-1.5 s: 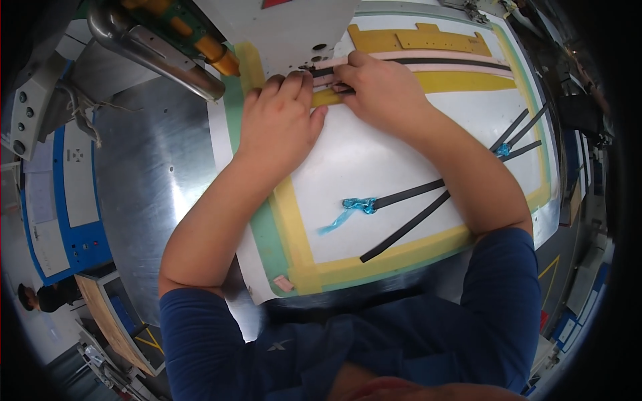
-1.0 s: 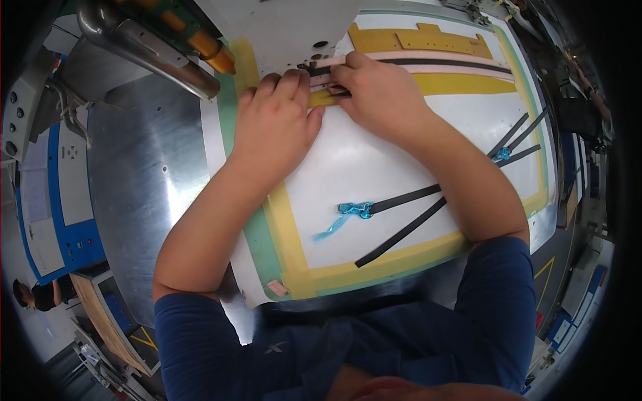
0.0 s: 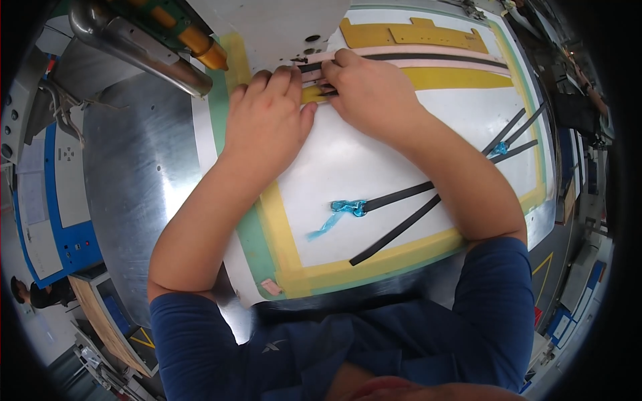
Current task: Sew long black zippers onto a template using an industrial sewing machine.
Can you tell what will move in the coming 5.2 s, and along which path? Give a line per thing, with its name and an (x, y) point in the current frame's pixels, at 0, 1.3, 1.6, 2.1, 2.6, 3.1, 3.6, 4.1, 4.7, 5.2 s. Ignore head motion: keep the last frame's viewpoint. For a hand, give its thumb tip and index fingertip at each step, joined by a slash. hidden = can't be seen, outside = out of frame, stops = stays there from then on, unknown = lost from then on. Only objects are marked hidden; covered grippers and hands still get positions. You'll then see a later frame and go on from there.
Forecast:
black zipper strip with blue-wrapped end: (413, 56) (390, 51) (386, 50) (387, 49) (389, 49) (397, 49) (397, 47) (399, 47) (404, 48) (414, 48)
small thread snips: (330, 93) (374, 69) (370, 70) (433, 65) (431, 66) (439, 70) (488, 70) (481, 69) (479, 80) (483, 82)
white template board with taped edges: (377, 145) (387, 138) (388, 135) (385, 133) (389, 130) (397, 128) (401, 128) (409, 127) (415, 129) (425, 126)
left hand: (308, 107)/(295, 72) (313, 95)/(299, 70) (343, 92)/(323, 61) (356, 88)/(330, 59) (387, 83)/(354, 56) (418, 84)/(399, 50) (417, 79)/(402, 51) (444, 77)/(425, 51) (472, 84)/(453, 53) (469, 83)/(449, 53)
right hand: (335, 92)/(334, 79) (390, 69)/(369, 60) (387, 70)/(365, 58) (444, 64)/(421, 52) (441, 68)/(425, 54) (440, 69)/(430, 57) (486, 68)/(481, 61) (482, 69)/(479, 65) (481, 78)/(475, 61) (485, 84)/(478, 65)

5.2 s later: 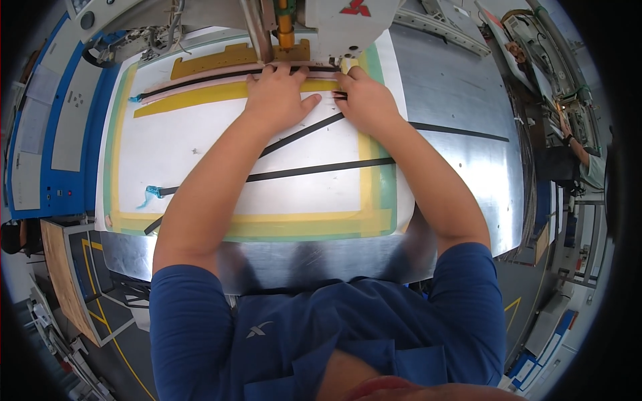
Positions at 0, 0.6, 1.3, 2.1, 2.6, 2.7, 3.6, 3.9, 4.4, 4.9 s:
black zipper strip with blue-wrapped end: (244, 72) (239, 72) (243, 71) (236, 71) (235, 70) (236, 70) (238, 72) (242, 72) (256, 72) (267, 69)
black zipper strip with blue-wrapped end: (449, 130) (449, 130) (449, 130) (458, 136) (335, 156) (292, 172) (292, 172) (265, 180) (267, 153) (267, 153)
small thread snips: (341, 96) (341, 92) (362, 74) (409, 95) (374, 82) (378, 49) (374, 93) (254, 188) (231, 94) (235, 81)
white template board with taped edges: (249, 138) (243, 141) (246, 140) (243, 140) (240, 143) (240, 143) (239, 146) (238, 146) (242, 142) (249, 144)
left hand: (314, 98)/(299, 71) (273, 97)/(261, 71) (189, 102)/(187, 81) stops
right hand: (339, 98)/(339, 79) (340, 94)/(342, 73) (361, 82)/(363, 66) (393, 106)/(397, 88) (326, 112)/(321, 94) (331, 62)/(323, 54) (363, 98)/(360, 80) (254, 203)/(252, 183) (218, 103)/(229, 97) (225, 84)/(234, 74)

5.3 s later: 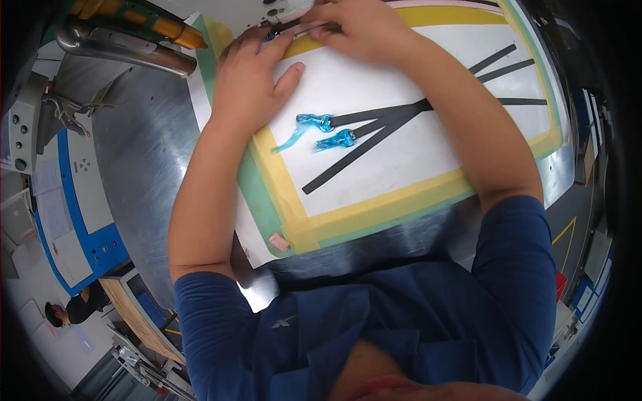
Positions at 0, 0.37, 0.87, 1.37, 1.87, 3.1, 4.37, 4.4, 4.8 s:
black zipper strip with blue-wrapped end: (379, 3) (371, 1) outside (313, 16) (375, 1) (379, 1) outside outside outside
small thread snips: (331, 28) (311, 52) (336, 23) (333, 26) (332, 38) (341, 35) (421, 15) (429, 15) (442, 14)
white template board with taped edges: (386, 95) (382, 98) (380, 96) (381, 97) (379, 96) (380, 90) (397, 84) stops
left hand: (290, 61)/(281, 36) (265, 52)/(262, 38) (295, 61)/(283, 30) (285, 58)/(272, 29) (289, 57)/(276, 30) (296, 54)/(280, 32) (302, 59)/(293, 29) (303, 59)/(294, 29) (320, 55)/(308, 24)
right hand: (311, 34)/(308, 21) (300, 57)/(286, 46) (323, 27)/(331, 22) (324, 26)/(329, 22) (328, 36)/(321, 25) (328, 30)/(314, 21) (412, 15)/(397, 4) (422, 14)/(408, 3) (439, 15)/(423, 0)

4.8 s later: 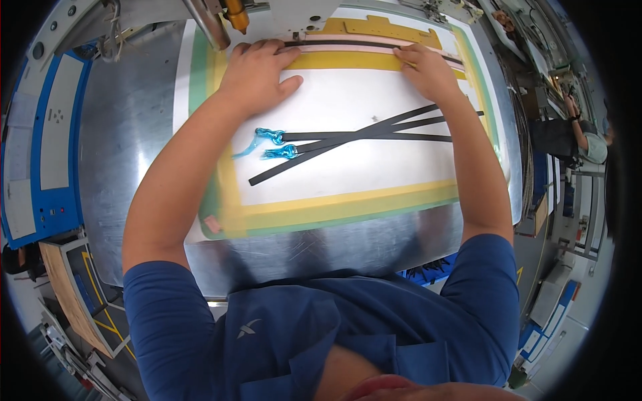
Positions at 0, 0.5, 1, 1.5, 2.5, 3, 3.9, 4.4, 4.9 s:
black zipper strip with blue-wrapped end: (356, 42) (357, 42) (359, 42) (363, 42) (375, 42) (376, 42) (386, 46) (341, 43) (318, 48)
small thread snips: (409, 65) (407, 66) (401, 67) (396, 66) (454, 76) (447, 77) (457, 85) stops
white template board with taped edges: (347, 114) (340, 115) (333, 118) (327, 117) (322, 117) (316, 121) (305, 124) (294, 121) (302, 118)
left hand: (294, 77)/(294, 50) (320, 76)/(319, 48) (341, 74)/(336, 48) (367, 76)/(361, 49) (403, 80)/(396, 52) (414, 81)/(409, 54) (442, 90)/(435, 62) (300, 64)/(287, 42) (240, 35)/(217, 47)
right hand: (406, 66)/(397, 51) (406, 66)/(397, 51) (403, 65)/(393, 51) (398, 67)/(389, 52) (456, 76)/(446, 64) (451, 77)/(440, 64) (457, 83)/(449, 70) (457, 86)/(450, 75) (456, 84)/(451, 76)

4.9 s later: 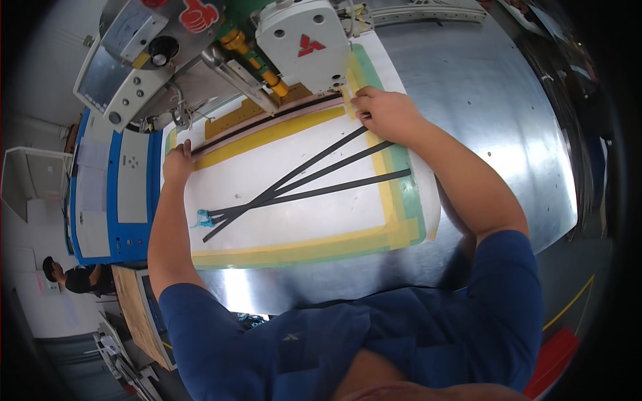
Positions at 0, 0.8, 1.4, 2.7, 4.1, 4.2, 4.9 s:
black zipper strip with blue-wrapped end: (258, 123) (257, 198) (283, 190) (415, 97) (426, 91) (424, 77) hidden
small thread snips: (365, 115) (330, 113) (337, 183) (558, 127) (579, 138) (577, 132) hidden
white template board with taped edges: (283, 176) (277, 176) (291, 160) stops
left hand: (189, 142)/(184, 150) (183, 261)/(191, 270) (231, 233)/(230, 237) (183, 223)/(190, 205) (172, 195)/(181, 188) (189, 184)/(194, 174) (263, 162)/(266, 155)
right hand: (364, 115)/(360, 106) (348, 116)/(334, 110) (312, 196)/(311, 182) (573, 75)/(547, 49) unknown

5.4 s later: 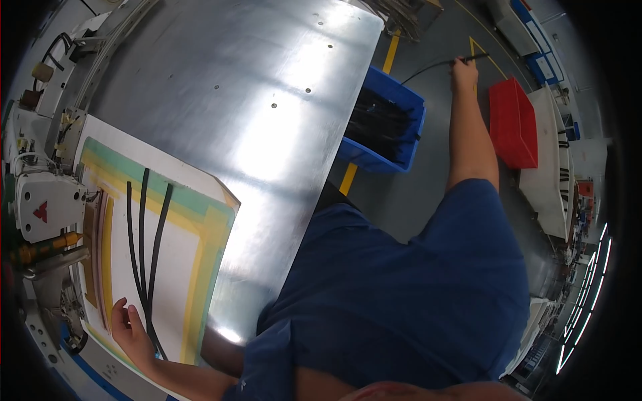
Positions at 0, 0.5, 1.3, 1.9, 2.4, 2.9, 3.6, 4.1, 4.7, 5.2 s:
black zipper strip with blue-wrapped end: (141, 241) (141, 241) (157, 282) (135, 301) (123, 276) (106, 257) (104, 253) (104, 257) (103, 258) (104, 263)
small thread snips: hidden hidden hidden (149, 325) (122, 302) (106, 278) (107, 275) (108, 284) (108, 288) hidden
white template board with taped edges: (135, 256) (135, 256) (135, 256) (135, 256) (145, 287) (133, 314) stops
left hand: (128, 308)/(124, 302) (169, 343)/(155, 336) (162, 348)/(151, 346) (148, 350)/(142, 351) (122, 311)/(104, 300) (112, 305)/(106, 301) (113, 309)/(108, 300) (113, 311)/(107, 298) stops
right hand: (456, 58)/(455, 60) (451, 56)/(450, 56) (170, 169)/(166, 161) (145, 323)/(133, 322) (125, 305)/(120, 301) (106, 277)/(105, 284) (104, 273)/(104, 280) (107, 283)/(105, 290) (107, 290)/(107, 293) (104, 281)/(96, 265)

